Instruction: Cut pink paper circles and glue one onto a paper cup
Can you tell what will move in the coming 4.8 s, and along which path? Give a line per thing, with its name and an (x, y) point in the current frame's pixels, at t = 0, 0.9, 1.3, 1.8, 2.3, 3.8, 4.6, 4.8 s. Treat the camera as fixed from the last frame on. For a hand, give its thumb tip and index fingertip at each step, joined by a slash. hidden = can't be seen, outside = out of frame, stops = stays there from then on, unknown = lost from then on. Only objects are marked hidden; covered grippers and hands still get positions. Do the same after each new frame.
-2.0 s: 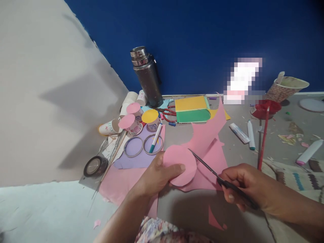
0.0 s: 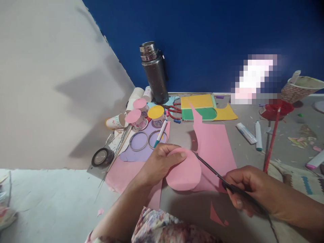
black-handled scissors: (225, 182) (226, 184) (226, 185) (226, 184) (232, 171) (231, 175) (248, 140) (243, 139)
pink paper circle: (184, 170) (182, 172) (183, 173) (182, 174) (189, 172) (193, 177) (221, 145) (218, 145)
pink paper sheet with curved cutouts: (214, 153) (215, 154) (215, 155) (210, 151) (219, 166) stops
left hand: (188, 153)/(186, 165) (188, 156)/(184, 167) (188, 158)/(188, 164) (188, 159)/(191, 163) (201, 161)/(191, 163) (208, 166)/(202, 171) (218, 151)/(211, 152) (214, 149)/(208, 151)
right hand: (231, 201)/(238, 205) (233, 203)/(242, 205) (234, 203)/(245, 204) (227, 200)/(237, 207) (237, 187)/(237, 197) (230, 195)/(241, 198) (231, 154)/(238, 150) (227, 155)/(233, 151)

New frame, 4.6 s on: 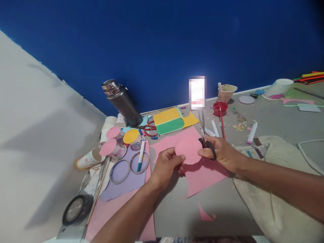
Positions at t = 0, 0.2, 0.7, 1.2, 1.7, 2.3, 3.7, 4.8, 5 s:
black-handled scissors: (205, 140) (202, 139) (199, 139) (197, 153) (195, 156) (197, 159) stops
pink paper circle: (189, 150) (187, 150) (184, 155) (179, 158) (173, 157) (173, 159) (172, 160) stops
left hand: (187, 156)/(184, 159) (185, 155)/(182, 158) (178, 148)/(171, 154) (180, 148)/(181, 151) (172, 146)/(174, 142) (173, 148)/(176, 144) (172, 149)/(176, 146) stops
right hand: (197, 154)/(202, 149) (195, 156)/(200, 151) (194, 148)/(201, 155) (194, 163)/(201, 168) (196, 165)/(204, 172) (198, 169)/(206, 173) (196, 171)/(205, 173) (195, 173)/(205, 174) (195, 174)/(205, 174)

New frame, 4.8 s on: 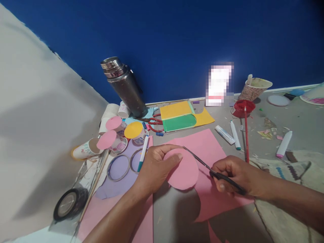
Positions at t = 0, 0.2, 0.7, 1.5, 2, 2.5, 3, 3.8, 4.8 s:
black-handled scissors: (212, 171) (212, 172) (212, 170) (215, 156) (216, 157) (221, 146) (211, 161) (212, 168) (213, 171)
pink paper circle: (182, 169) (181, 170) (180, 168) (180, 148) (183, 150) (197, 157) (196, 174) (185, 168) (183, 171)
left hand: (184, 155)/(188, 151) (184, 155)/(188, 152) (183, 154)/(185, 152) (179, 142)/(173, 149) (178, 144)/(175, 145) (192, 152)/(187, 153) (199, 161)/(193, 155) (187, 155)/(185, 147) (185, 156)/(186, 149)
right hand: (213, 191)/(221, 189) (213, 192)/(221, 189) (211, 187)/(221, 187) (211, 170)/(219, 177) (214, 169)/(218, 178) (209, 165)/(211, 159) (210, 181)/(221, 179) (217, 188)/(222, 188) (213, 192)/(224, 190)

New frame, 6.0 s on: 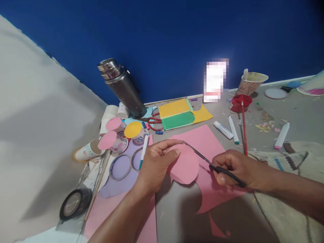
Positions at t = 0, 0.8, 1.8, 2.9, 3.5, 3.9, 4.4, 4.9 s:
black-handled scissors: (212, 165) (211, 164) (211, 165) (214, 142) (212, 145) (210, 149) (210, 151) (203, 146)
pink paper circle: (183, 164) (182, 160) (181, 161) (182, 149) (184, 149) (193, 154) stops
left hand: (183, 150)/(183, 144) (181, 146)/(179, 141) (180, 148)/(179, 141) (191, 154)/(180, 137) (192, 158)/(184, 141) (199, 161)/(193, 147) (197, 159)/(194, 150) (201, 161)/(200, 152)
right hand: (212, 184)/(222, 182) (213, 183)/(222, 182) (210, 183)/(221, 182) (214, 149)/(222, 151) (218, 149)/(219, 146) (216, 152)/(218, 152) (215, 156)/(221, 155) (209, 160)/(203, 154)

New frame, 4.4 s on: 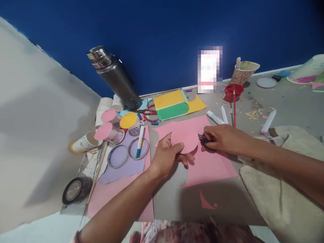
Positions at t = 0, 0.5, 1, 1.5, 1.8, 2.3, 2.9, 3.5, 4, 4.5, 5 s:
black-handled scissors: (202, 138) (195, 134) stops
pink paper circle: (184, 139) (187, 140) (191, 140) (194, 144) (194, 144) (194, 144) (196, 155) (198, 154) (198, 150) (198, 151) (199, 159)
left hand: (188, 145)/(187, 137) (192, 146)/(192, 138) (191, 141)/(197, 142) (200, 147)/(202, 149) (200, 146)/(201, 149) (199, 147)/(200, 152) (198, 148)/(196, 154) (196, 147)/(191, 156) (205, 157)/(202, 158) (203, 161)/(202, 162) (202, 170)/(199, 172)
right hand: (207, 143)/(212, 141) (200, 145)/(194, 141) (203, 141)/(203, 146) (201, 141)/(207, 147) (200, 142)/(206, 145) (200, 143)/(200, 142) (199, 150)/(208, 153) (197, 157)/(207, 157) (200, 156)/(203, 160) (199, 158)/(203, 161) (200, 155)/(204, 160)

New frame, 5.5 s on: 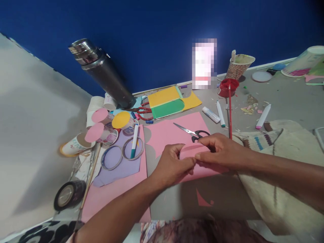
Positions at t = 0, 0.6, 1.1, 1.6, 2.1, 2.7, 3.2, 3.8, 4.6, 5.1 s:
black-handled scissors: (192, 133) (192, 133) (192, 133) (192, 133) (192, 133) (192, 133) (192, 133) (192, 133) (194, 136) (204, 116)
pink paper circle: (193, 152) (195, 146) (192, 148) (191, 150) (192, 150) (193, 150) (189, 146) (188, 147) (172, 133) (164, 126)
left hand: (198, 160)/(196, 162) (192, 150)/(188, 157) (197, 157)/(194, 155) (190, 158)/(185, 151) (194, 160)/(187, 150) (195, 159)/(187, 150) (196, 154)/(189, 147) (189, 143)/(185, 149) (174, 135)/(169, 134) (167, 130)/(163, 131)
right hand: (196, 157)/(201, 161) (195, 154)/(201, 158) (193, 155)/(198, 160) (194, 156)/(199, 161) (200, 157)/(195, 150) (201, 157)/(195, 150) (202, 146)/(199, 147) (202, 143)/(196, 149) (198, 142)/(206, 140) (200, 127)/(199, 128)

